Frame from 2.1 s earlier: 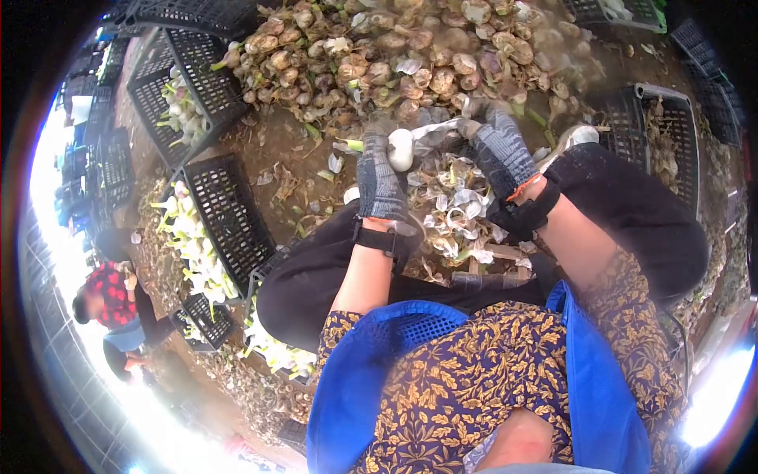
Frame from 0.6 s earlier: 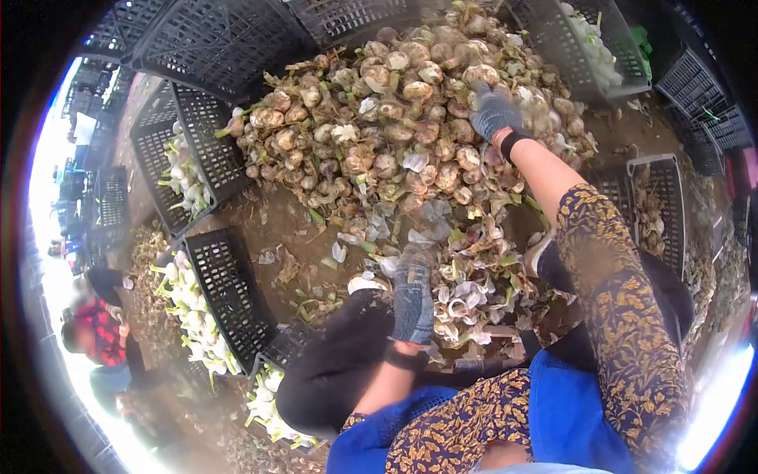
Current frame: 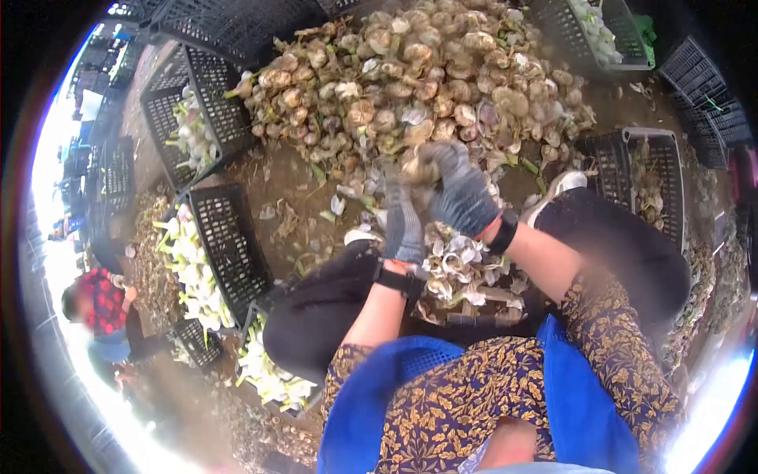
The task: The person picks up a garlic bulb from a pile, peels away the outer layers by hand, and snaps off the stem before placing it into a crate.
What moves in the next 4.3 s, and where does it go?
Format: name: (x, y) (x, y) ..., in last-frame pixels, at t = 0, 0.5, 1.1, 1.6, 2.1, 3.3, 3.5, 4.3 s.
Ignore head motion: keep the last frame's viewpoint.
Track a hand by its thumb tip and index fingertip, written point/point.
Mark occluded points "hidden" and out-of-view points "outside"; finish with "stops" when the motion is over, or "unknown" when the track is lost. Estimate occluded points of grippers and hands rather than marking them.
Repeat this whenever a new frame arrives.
garlic bulb with green stem: (419, 169) (414, 206) (419, 209) (423, 193) (416, 197) (418, 223) (421, 221) (414, 220)
left hand: (400, 175)/(418, 173) (400, 190)/(395, 174) (395, 184)/(406, 173) (421, 186)/(430, 190) (416, 191)/(405, 183) (401, 193)/(420, 183) (429, 204)/(414, 184) (391, 190)/(396, 199)
right hand: (425, 187)/(428, 151) (421, 196)/(419, 198) (438, 200)/(438, 193) (441, 181)/(438, 173) (441, 181)/(442, 179) (432, 219)/(435, 217) (434, 218)/(439, 218) (425, 213)/(431, 221)

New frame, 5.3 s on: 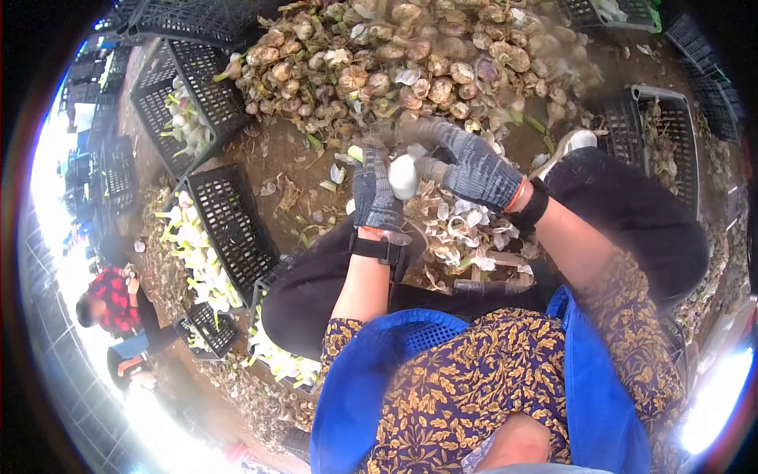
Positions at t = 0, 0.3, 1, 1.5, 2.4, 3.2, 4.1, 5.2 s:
garlic bulb with green stem: hidden hidden hidden (426, 33) (402, 161) (404, 152) (428, 150) (405, 177)
left hand: (365, 144)/(387, 142) (366, 147)/(383, 149) (401, 174)/(396, 151) (396, 159)/(392, 140) (385, 152)/(386, 138) (411, 150)/(396, 139) (404, 146)/(417, 137) (406, 161)/(397, 144)
right hand: (424, 162)/(416, 136) (439, 194)/(439, 193) (383, 6)/(390, 1) (413, 51)/(424, 40) (408, 150)/(417, 160) (429, 140)/(428, 138) (451, 126)/(444, 130) (434, 196)/(412, 167)

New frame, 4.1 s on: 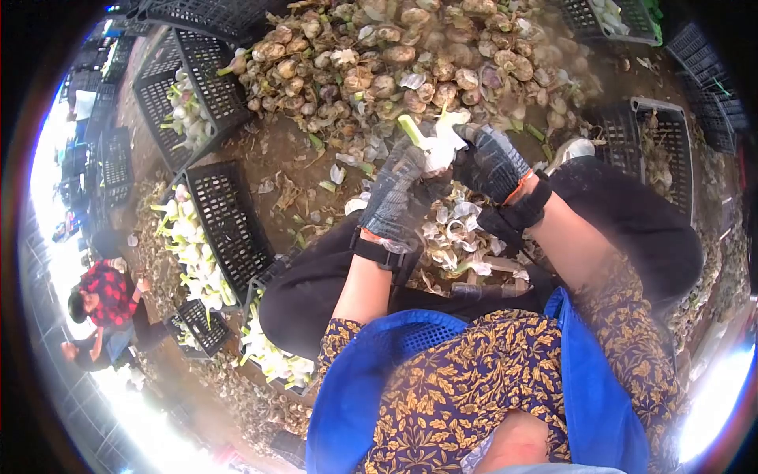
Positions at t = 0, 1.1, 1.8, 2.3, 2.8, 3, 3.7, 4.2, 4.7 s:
garlic bulb with green stem: (435, 152) (411, 177) (415, 178) (396, 164) (412, 171) (443, 168) hidden hidden hidden
large garlic bulb with green stem: (478, 6) (478, 6) (478, 6) (478, 6) (478, 6) (478, 6) outside (429, 95) (409, 161)
left hand: (414, 146)/(426, 138) (413, 161)/(404, 144) (406, 158)/(402, 149) (374, 143)/(388, 139) (403, 159)/(402, 155) (425, 158)/(406, 141) (421, 171)/(412, 147) (397, 139)/(392, 127) (398, 150)/(387, 135)
right hand: (457, 129)/(450, 134) (438, 197)/(418, 168) (430, 176)/(433, 172) (453, 140)/(446, 126) (443, 151)/(427, 161) (445, 127)/(425, 140) (488, 14)/outside (432, 111)/(439, 72) (425, 162)/(428, 154)

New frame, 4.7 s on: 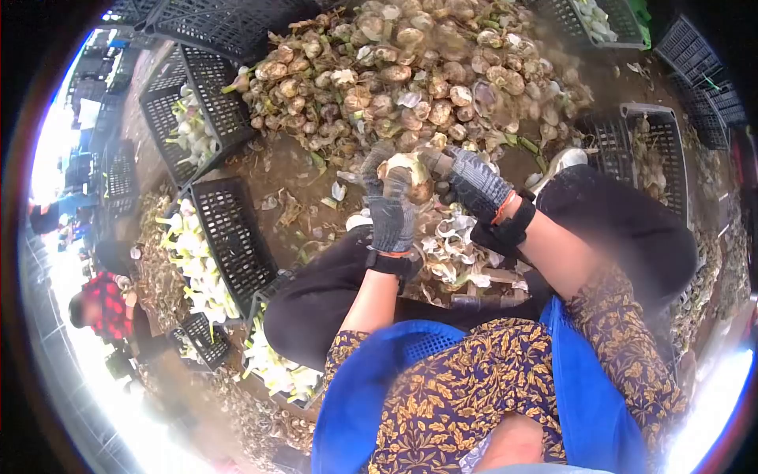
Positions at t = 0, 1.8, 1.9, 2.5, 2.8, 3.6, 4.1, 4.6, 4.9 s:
large garlic bulb with green stem: (406, 177) (420, 182) (423, 176) (383, 177) (399, 181) (418, 197) (426, 197) (406, 180) (411, 180)
left hand: (395, 166)/(385, 152) (400, 166)/(418, 162) (407, 169)/(414, 162) (357, 165)/(382, 155) (356, 164)/(382, 154) (396, 171)/(410, 169) (400, 163)/(420, 159) (388, 159)/(407, 151) (382, 162)/(398, 155)
right hand: (420, 177)/(424, 169) (451, 147)/(442, 149) (451, 163)/(447, 153) (504, 110)/(481, 104) (453, 196)/(468, 157) (447, 182)/(454, 181) (453, 185)/(460, 173) (462, 151)/(454, 145) (434, 175)/(428, 154)

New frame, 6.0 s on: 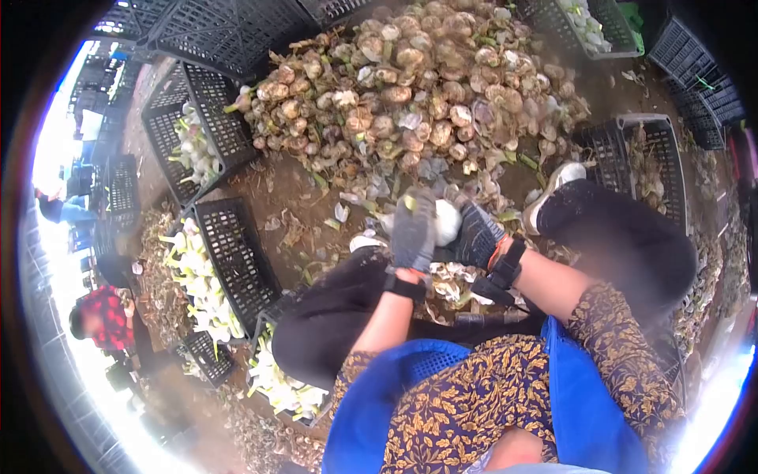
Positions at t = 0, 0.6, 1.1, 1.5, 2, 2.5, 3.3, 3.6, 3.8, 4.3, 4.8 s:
garlic bulb with green stem: hidden hidden (409, 71) (411, 196) (407, 206) (407, 201) (422, 193) (419, 201) (400, 197) (415, 216) (422, 221)
left hand: (422, 194)/(421, 198) (397, 208)/(400, 196) (407, 205)/(399, 187) (378, 190)/(386, 179) (390, 197)/(392, 181) (385, 192)/(390, 183) (406, 187)/(413, 181) (404, 184)/(414, 182) (375, 185)/(391, 181) (399, 201)/(393, 187) (409, 201)/(407, 191)
right hand: (450, 185)/(421, 199) (405, 54)/(397, 33) (408, 73)/(412, 58) (420, 189)/(417, 180) (418, 194)/(416, 192) (428, 196)/(427, 186) (443, 181)/(435, 184) (446, 184)/(440, 187) (468, 173)/(452, 172) (428, 214)/(423, 201) (439, 223)/(420, 206)

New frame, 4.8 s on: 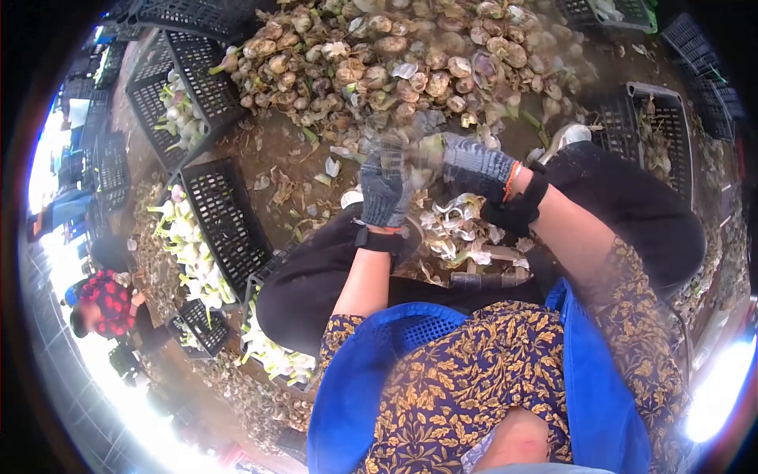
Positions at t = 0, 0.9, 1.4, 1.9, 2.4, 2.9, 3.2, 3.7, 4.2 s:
garlic bulb with green stem: (416, 172) (405, 158) (407, 161) (406, 165) (394, 160) (432, 169) outside hidden hidden
garlic bulb with green stem: hidden hidden hidden hidden hidden hidden hidden outside (380, 118)
left hand: (401, 149)/(399, 139) (380, 137)/(393, 140) (385, 141)/(387, 132) (396, 147)/(394, 134) (354, 137)/(380, 140) (412, 150)/(401, 138) (387, 151)/(379, 137) (390, 158)/(387, 147) (365, 135)/(373, 121)
right hand: (434, 175)/(413, 155) (432, 163)/(434, 152) (419, 148)/(407, 155) (426, 189)/(405, 157) (442, 186)/(438, 174) (440, 125)/(410, 142) outside outside (394, 133)/(385, 96)

